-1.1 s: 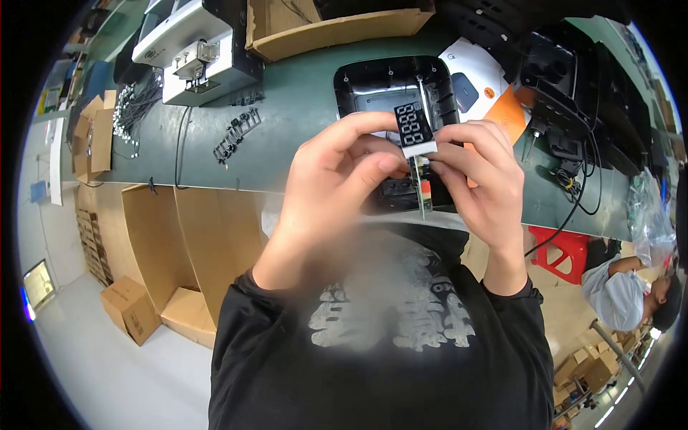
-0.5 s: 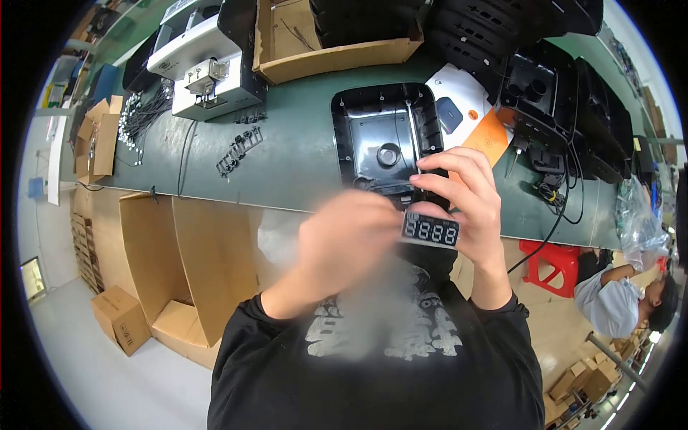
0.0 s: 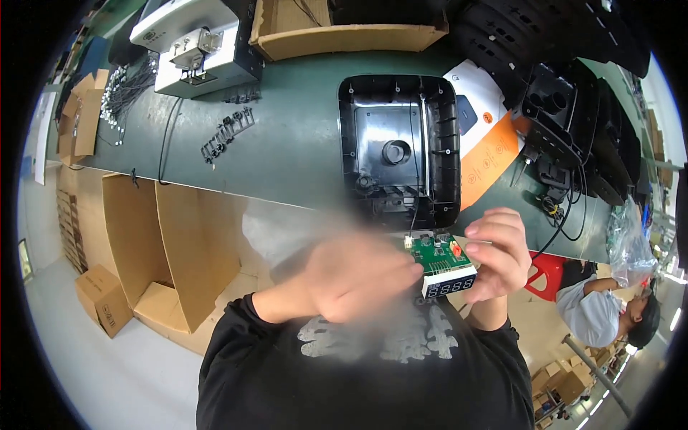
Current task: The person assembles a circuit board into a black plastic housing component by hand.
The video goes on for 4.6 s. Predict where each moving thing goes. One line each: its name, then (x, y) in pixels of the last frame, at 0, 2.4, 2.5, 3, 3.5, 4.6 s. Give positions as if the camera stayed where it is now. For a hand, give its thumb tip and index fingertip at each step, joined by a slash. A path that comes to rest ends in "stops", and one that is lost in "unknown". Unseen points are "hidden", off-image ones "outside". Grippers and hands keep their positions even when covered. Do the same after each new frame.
green circuit board with digit display: (441, 261) (425, 261) stops
left hand: (398, 274)/(409, 268) (377, 287)/(397, 266) (377, 287)/(397, 266) (380, 269)/(390, 266) unknown

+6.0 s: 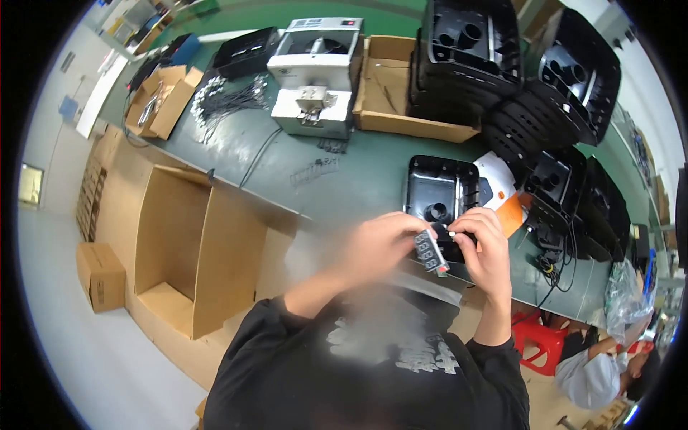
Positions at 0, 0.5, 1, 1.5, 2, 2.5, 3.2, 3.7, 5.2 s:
green circuit board with digit display: (432, 252) (401, 283) (431, 297) (457, 319) (451, 330) (446, 314) (438, 292) (435, 287) (464, 256)
thin black wire with white connector: (454, 220) (455, 220) (457, 220) (454, 214) (457, 219) (458, 220) hidden hidden (479, 216)
left hand: (411, 242)/(425, 232) (402, 276)/(398, 267) (432, 304)/(430, 279) (453, 319)/(462, 307) (450, 319)/(455, 315) unknown
right hand: (456, 238)/(459, 230) (463, 245)/(470, 236) (458, 234)/(462, 231) (455, 228)/(457, 224) (456, 235)/(458, 229) (458, 234)/(462, 229) (446, 226)/(451, 222) (452, 226)/(453, 219) (484, 222)/(481, 217)

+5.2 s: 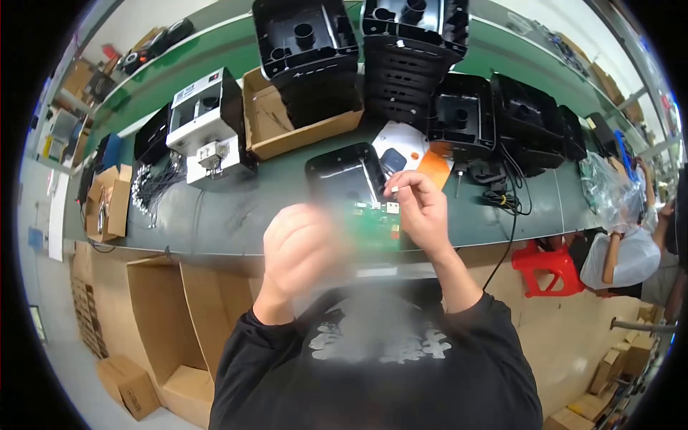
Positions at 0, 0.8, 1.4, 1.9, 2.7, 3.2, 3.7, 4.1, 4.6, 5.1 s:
green circuit board with digit display: (375, 232) (335, 225) (426, 180) (510, 196) (624, 271) (634, 305) (634, 305) (588, 272) (552, 241) (551, 249)
thin black wire with white connector: (389, 187) (399, 174) hidden hidden hidden hidden hidden hidden hidden hidden
left hand: (343, 243)/(342, 239) (313, 237)/(309, 227) (375, 201)/(403, 179) (487, 217)/(519, 206) (460, 312)/(499, 339) (447, 310)/(485, 335) (450, 309)/(485, 331) (487, 287)/(498, 273) (537, 222)/(524, 220) (535, 237)/(530, 229)
right hand: (397, 190)/(392, 187) (421, 168)/(411, 164) (437, 202)/(451, 168) (467, 219)/(517, 186) (618, 258)/(627, 237) (632, 301)/(644, 280) (632, 301)/(643, 280) (588, 246)/(608, 259) (571, 242)/(595, 260) (574, 283)/(565, 261)

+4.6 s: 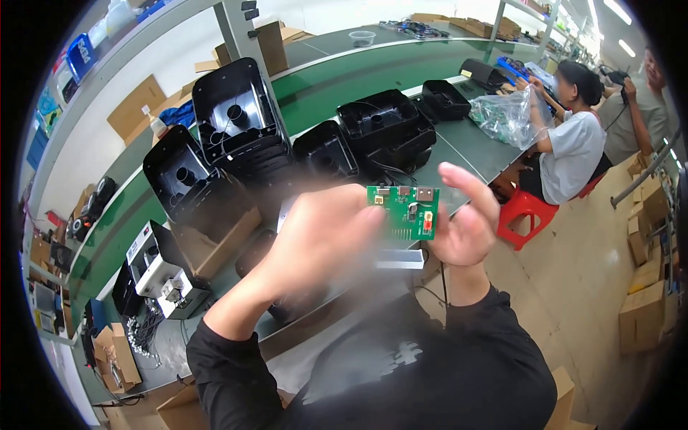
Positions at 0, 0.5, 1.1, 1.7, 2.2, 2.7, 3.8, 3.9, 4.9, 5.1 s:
green circuit board with digit display: (402, 218) (406, 224) (405, 230) (405, 228) (402, 227) (401, 228) (404, 229) (402, 229) (350, 224) (326, 226)
left hand: (377, 215)/(377, 218) (380, 227)/(381, 223) (374, 226)/(369, 245) (363, 225)/(380, 223) (358, 222)/(374, 221) (358, 221)/(375, 219) (356, 215)/(372, 217) (357, 216)/(373, 217) (309, 223)/(311, 230) (288, 226)/(288, 233)
right hand: (428, 204)/(447, 203) (445, 234)/(435, 221) (439, 230)/(436, 230) (444, 228)/(435, 227) (442, 228)/(433, 228) (438, 232)/(430, 231) (417, 253)/(414, 235) (417, 253)/(414, 235) (377, 238)/(376, 228) (355, 243)/(354, 232)

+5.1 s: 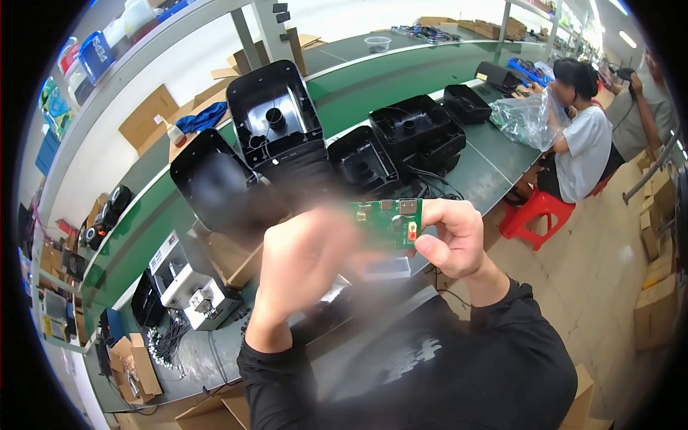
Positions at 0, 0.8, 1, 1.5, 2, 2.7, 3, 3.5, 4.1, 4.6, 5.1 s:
green circuit board with digit display: (386, 229) (357, 231) (356, 230) (361, 235) (362, 240) (350, 259) (341, 274) (320, 347) hidden hidden hidden
left hand: (351, 229)/(347, 236) (328, 249)/(320, 249) (326, 243)/(319, 243) (330, 243)/(324, 250) (335, 250)/(325, 260) (329, 265)/(322, 273) (315, 280)/(314, 281) (307, 349)/(288, 338) (240, 385)/(243, 371) (197, 394)/(212, 386) (203, 397)/(211, 388)
right hand: (412, 244)/(412, 233) (383, 231)/(382, 229) (386, 234)/(385, 231) (394, 247)/(393, 240) (382, 240)/(395, 227) (428, 200)/(434, 201) (476, 167)/(479, 170) (464, 175)/(466, 178) stops

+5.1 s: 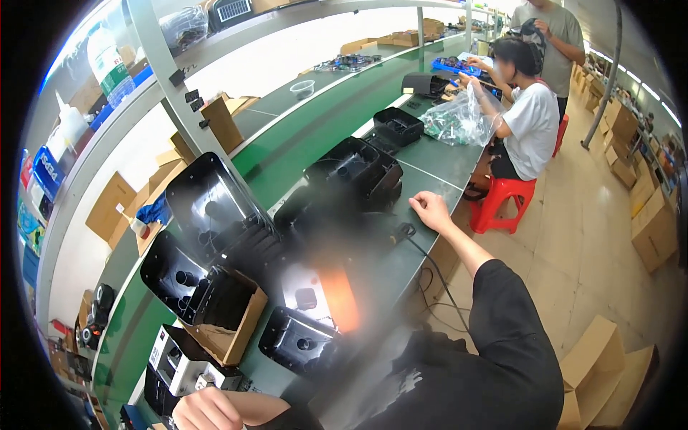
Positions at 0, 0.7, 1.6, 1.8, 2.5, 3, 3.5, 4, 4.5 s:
green circuit board with digit display: hidden hidden (277, 390) (277, 394) (267, 350) (266, 317) (265, 311) (267, 343) (273, 328)
left hand: outside (193, 423)/(203, 429) (249, 400)/(248, 394) (245, 404)/(242, 398) (259, 364)/(245, 366) (253, 335)/(245, 339) (249, 320)/(246, 327) (245, 350)/(241, 354) (249, 327)/(248, 333)
right hand: (411, 201)/(416, 203) (408, 204)/(412, 206) (406, 209)/(410, 209) (406, 209)/(411, 209) (409, 211)/(414, 208) (410, 212)/(416, 208) (410, 205)/(416, 201) (376, 282)/(369, 279) (350, 325)/(343, 322)

